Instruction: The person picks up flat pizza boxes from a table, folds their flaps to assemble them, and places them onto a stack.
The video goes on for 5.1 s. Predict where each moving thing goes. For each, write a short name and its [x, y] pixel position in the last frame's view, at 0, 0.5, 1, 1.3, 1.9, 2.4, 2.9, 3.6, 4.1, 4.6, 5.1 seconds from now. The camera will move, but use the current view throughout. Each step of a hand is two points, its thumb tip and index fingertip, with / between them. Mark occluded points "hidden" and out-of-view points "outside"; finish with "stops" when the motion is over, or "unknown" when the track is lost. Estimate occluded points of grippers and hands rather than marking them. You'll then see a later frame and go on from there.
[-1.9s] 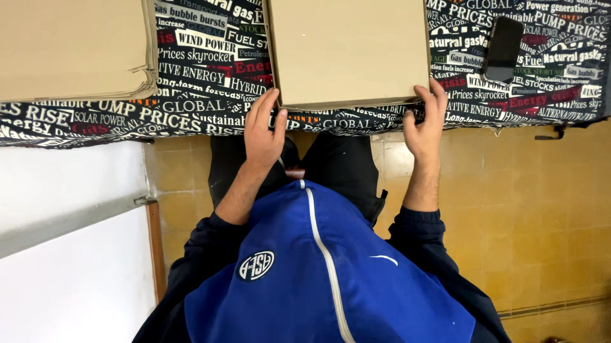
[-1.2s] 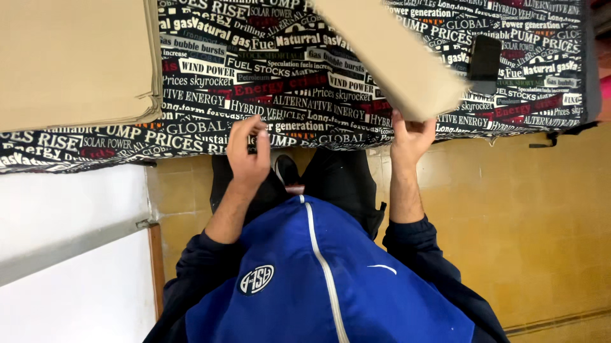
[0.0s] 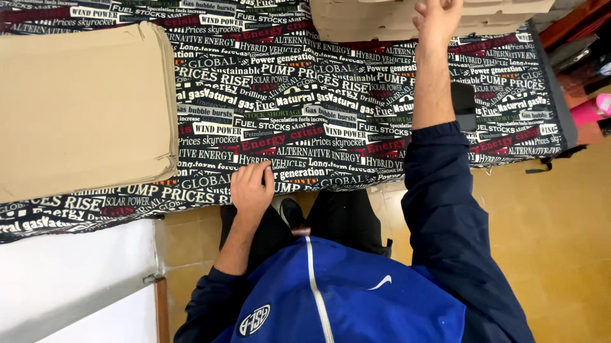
brown cardboard pizza box: [78, 110] [78, 110] [78, 110] [78, 110] [78, 110] [96, 145] [100, 142] [151, 127] [301, 118] [302, 118] [314, 119]
left hand: [267, 168]/[270, 164] [266, 167]/[269, 162] [266, 165]/[268, 161] [266, 167]/[268, 162] [168, 170]/[149, 157] [147, 169]/[133, 162] [143, 156]/[138, 156] [248, 161]/[241, 158] [371, 176]/[368, 174] [278, 189]/[278, 182] [325, 208]/[325, 186]

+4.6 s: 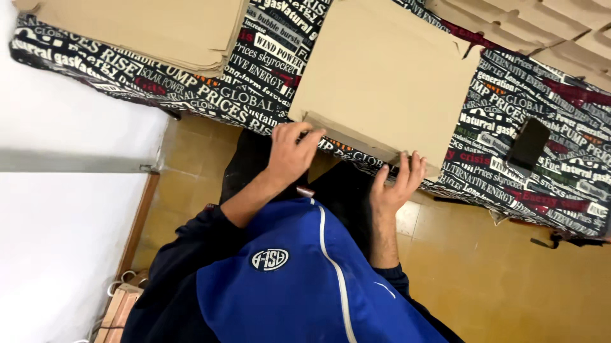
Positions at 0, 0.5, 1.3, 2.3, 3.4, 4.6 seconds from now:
brown cardboard pizza box: [384, 78] [394, 86] [395, 99] [406, 88] [407, 88] [411, 90]
left hand: [321, 140]/[325, 133] [356, 179]/[368, 158] [311, 113]/[318, 104] [311, 131]/[312, 114] [331, 141]/[333, 114] [328, 126]/[330, 122]
right hand: [387, 165]/[403, 153] [395, 172]/[407, 172] [373, 175]/[386, 159] [361, 148]/[386, 130] stops

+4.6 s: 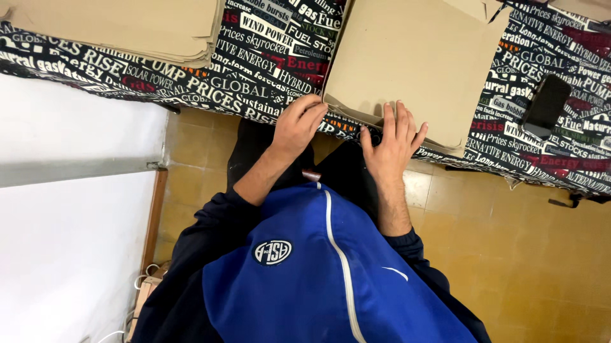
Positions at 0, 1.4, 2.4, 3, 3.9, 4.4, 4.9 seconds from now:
brown cardboard pizza box: [411, 59] [376, 71] [405, 72] [411, 75] [413, 77] [397, 81] [368, 73]
left hand: [324, 107]/[326, 103] [321, 130]/[328, 116] [314, 129]/[314, 124] [333, 128]/[334, 125] [322, 127]/[325, 115] [349, 150]/[360, 131] [315, 119]/[319, 106]
right hand: [363, 127]/[386, 104] [380, 157]/[387, 133] [364, 139]/[386, 119] [361, 144]/[386, 119] [375, 153]/[395, 133] [356, 152]/[361, 138] [380, 158]/[392, 137]

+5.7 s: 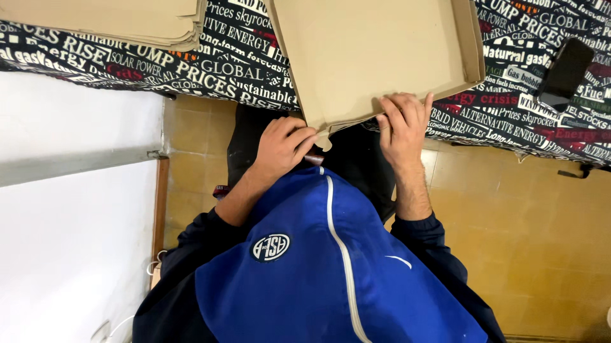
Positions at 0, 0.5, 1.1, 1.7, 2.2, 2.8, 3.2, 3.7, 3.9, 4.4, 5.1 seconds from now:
brown cardboard pizza box: [374, 43] [374, 41] [379, 43] [384, 46] [383, 46] [387, 47] [381, 39] [441, 35] [450, 36] [403, 55] [397, 19]
left hand: [317, 137]/[315, 130] [320, 135]/[319, 132] [340, 125]/[345, 121] [329, 136]/[330, 133] [340, 134]/[342, 130] [332, 134]/[330, 121] [330, 133]/[323, 115] [336, 136]/[325, 112] [348, 140]/[329, 110] [340, 161]/[325, 142] [346, 115]/[338, 89]
right hand: [375, 115]/[381, 98] [371, 115]/[381, 91] [372, 117]/[382, 92] [373, 115]/[383, 90] [372, 115]/[382, 89] [363, 125]/[361, 110] [340, 122]/[340, 116] [560, 89]/[584, 73] [590, 107]/[598, 87] [519, 114]/[522, 88] [493, 78]/[503, 65]

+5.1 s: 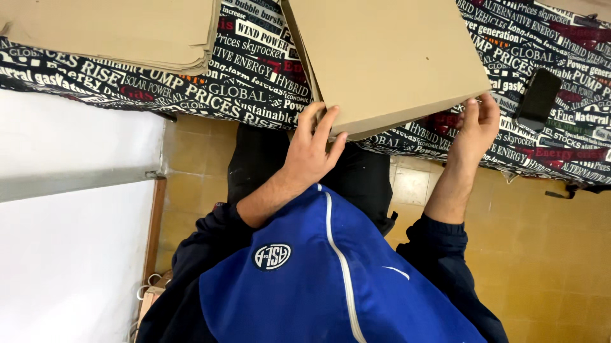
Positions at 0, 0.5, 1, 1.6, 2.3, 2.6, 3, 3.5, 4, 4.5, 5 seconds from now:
brown cardboard pizza box: [387, 50] [378, 48] [375, 49] [379, 48] [376, 46] [391, 60] [502, 50] outside outside outside outside
left hand: [344, 132]/[337, 109] [338, 126]/[322, 99] [340, 126]/[330, 103] [337, 119]/[335, 107] [321, 124]/[315, 105] [346, 158]/[343, 141] [348, 129]/[348, 112] [325, 89]/[324, 75] [325, 88]/[326, 79] [326, 82]/[327, 76] [324, 79]/[325, 73]
right hand: [474, 101]/[482, 90] [467, 83]/[478, 75] [461, 77]/[472, 67] [455, 80]/[467, 65] [433, 94]/[459, 78] [458, 103]/[481, 101] [507, 124]/[523, 122] outside outside outside outside

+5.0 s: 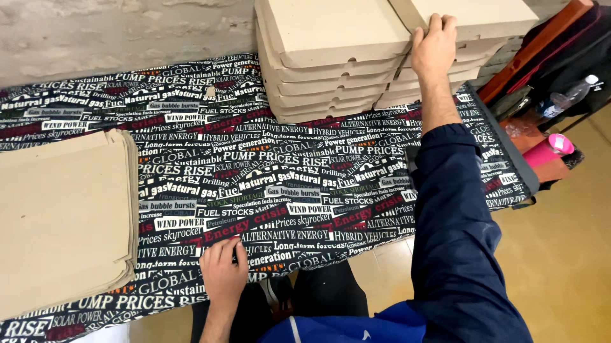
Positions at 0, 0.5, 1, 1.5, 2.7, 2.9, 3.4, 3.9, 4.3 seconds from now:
brown cardboard pizza box: [468, 10] [468, 10] [471, 27] hidden hidden hidden hidden hidden hidden
brown cardboard pizza box: [40, 219] [40, 219] [40, 219] [40, 219] [103, 238] [195, 226] [249, 211] [266, 200] [270, 197]
left hand: [239, 246]/[239, 240] [240, 246]/[238, 240] [240, 246]/[240, 243] [176, 266]/[172, 260] [201, 255]/[195, 252] [287, 262]/[286, 257] [236, 301]/[238, 293] [213, 291]/[206, 283] [214, 276]/[203, 274]
right hand: [418, 26]/[432, 16] [422, 21]/[428, 10] [350, 138]/[360, 115] [281, 243]/[283, 223] [283, 245]/[284, 231] [301, 260]/[300, 247] [294, 269]/[295, 255] [320, 252]/[319, 244] [313, 256]/[325, 231]

